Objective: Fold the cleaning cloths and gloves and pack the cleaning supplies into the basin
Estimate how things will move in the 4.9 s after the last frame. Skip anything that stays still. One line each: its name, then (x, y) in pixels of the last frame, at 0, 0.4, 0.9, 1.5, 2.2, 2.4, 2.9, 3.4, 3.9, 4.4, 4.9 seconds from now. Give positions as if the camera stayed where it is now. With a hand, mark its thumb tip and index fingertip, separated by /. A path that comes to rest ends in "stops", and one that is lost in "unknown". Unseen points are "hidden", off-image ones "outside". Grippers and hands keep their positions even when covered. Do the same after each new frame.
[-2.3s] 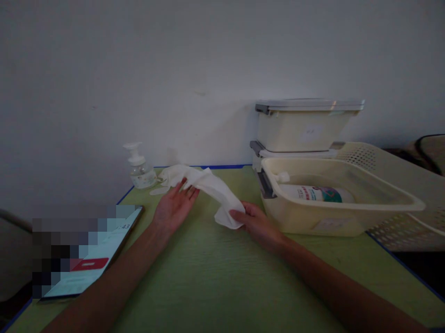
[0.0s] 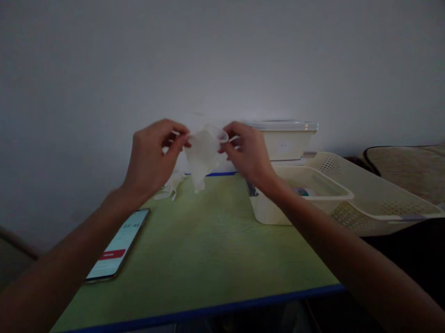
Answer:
white latex glove: (203, 154) (206, 229) (206, 236) (206, 237) (207, 238) (207, 238) (208, 236) (207, 235) (205, 229) stops
left hand: (190, 139)/(193, 142) (197, 242)/(200, 244) (200, 195)/(199, 196) (186, 190)/(184, 181) (209, 204)/(210, 196) (211, 205)/(209, 195) (212, 204)/(209, 194) (213, 203)/(209, 193) (213, 203)/(209, 192) (213, 203)/(210, 193) (208, 210)/(210, 205)
right hand: (225, 145)/(218, 147) (236, 248)/(225, 252) (208, 219)/(204, 211) (210, 219)/(205, 211) (211, 217)/(207, 214) (219, 208)/(214, 206) (221, 209)/(218, 205) (221, 210)/(221, 205) (203, 258)/(210, 250) (209, 262)/(208, 265) (220, 257)/(220, 252)

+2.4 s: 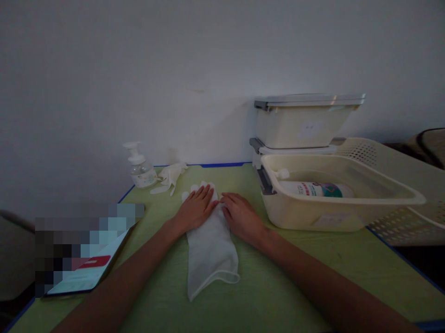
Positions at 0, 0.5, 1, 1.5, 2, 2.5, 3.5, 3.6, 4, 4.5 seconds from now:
white latex glove: (210, 240) (210, 239) (210, 237) (206, 232) (206, 231) (205, 236) (208, 228) (209, 229) (209, 230) (209, 234)
left hand: (215, 202)/(213, 189) (216, 201)/(212, 188) (217, 200)/(213, 187) (217, 200)/(213, 186) (218, 200)/(214, 187) (210, 210)/(212, 203) (193, 288)/(209, 287) (193, 288)/(210, 289) (196, 292)/(211, 294) (199, 179)/(200, 182)
right hand: (224, 207)/(219, 204) (227, 208)/(223, 202) (227, 209)/(226, 202) (202, 275)/(211, 262) (210, 280)/(209, 284) (224, 277)/(225, 272) (240, 280)/(235, 283) (242, 285)/(236, 286) (232, 286)/(231, 279) (231, 290)/(229, 277)

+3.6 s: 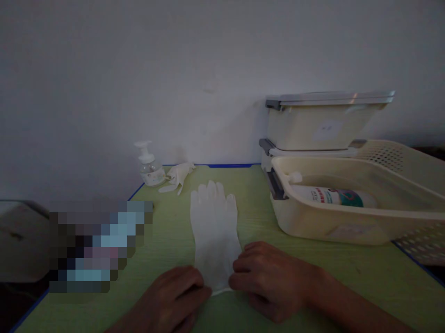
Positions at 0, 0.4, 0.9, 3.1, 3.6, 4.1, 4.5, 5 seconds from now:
white latex glove: (216, 233) (216, 233) (215, 238) (217, 251) stops
white latex glove: (178, 175) (178, 175) (178, 175) (224, 242) (228, 240) (228, 218) (232, 203) (230, 205)
left hand: (198, 294)/(215, 295) (201, 298)/(216, 301) (207, 181)/(207, 184) unknown
right hand: (249, 294)/(243, 295) (239, 295)/(237, 287) (237, 298)/(235, 284) (245, 220)/(240, 210) (251, 205)/(242, 208) (258, 213)/(248, 201) (263, 200)/(255, 197) (259, 205)/(257, 213)

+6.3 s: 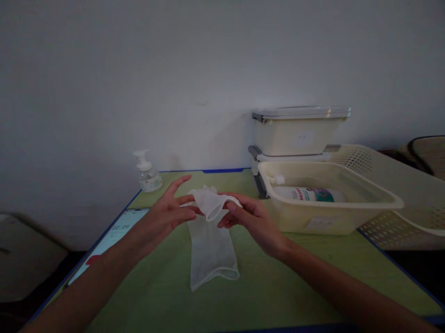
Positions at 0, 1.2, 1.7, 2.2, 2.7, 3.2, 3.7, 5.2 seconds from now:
white latex glove: (211, 242) (211, 242) (211, 242) (211, 242) (213, 270) (211, 245) (208, 228) (216, 217)
white latex glove: (211, 203) (207, 182) (208, 220) (210, 230) (210, 231) (209, 229) (208, 219) (212, 207)
left hand: (199, 210)/(193, 177) (192, 188)/(195, 193) (192, 254)/(198, 258) (193, 276)/(204, 279) (195, 288)/(205, 271) (192, 272)/(203, 268) (191, 240)/(194, 239) (179, 105)/(155, 81)
right hand: (226, 202)/(215, 195) (224, 194)/(216, 197) (233, 249)/(222, 250) (241, 271)/(230, 272) (233, 277)/(230, 266) (237, 267)/(235, 270) (235, 241)/(232, 247) (231, 100)/(233, 103)

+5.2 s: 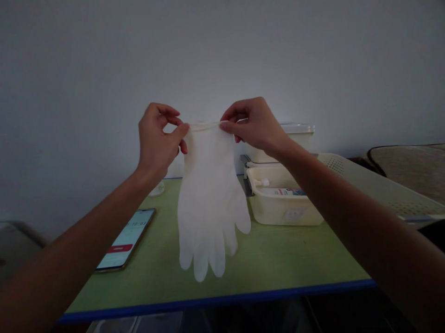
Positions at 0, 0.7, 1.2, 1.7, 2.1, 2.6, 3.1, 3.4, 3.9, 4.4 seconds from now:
white latex glove: (212, 203) (206, 187) (211, 219) (212, 232) (209, 222) stops
white latex glove: (209, 196) (206, 186) (211, 217) (212, 232) stops
left hand: (188, 129)/(176, 116) (197, 188)/(191, 180) (198, 249)/(201, 245) (200, 224)/(202, 223) (198, 197)/(200, 199) (199, 196)/(199, 196) (197, 194)/(197, 192) (197, 196)/(196, 192) (197, 198)/(195, 191) (196, 200)/(196, 193)
right hand: (221, 126)/(222, 127) (222, 192)/(216, 192) (230, 247)/(226, 249) (219, 243)/(222, 246) (210, 239)/(211, 241) (212, 242)/(212, 244) (213, 242)/(212, 244) (212, 249)/(212, 250) (209, 271)/(213, 267) (216, 279)/(217, 275)

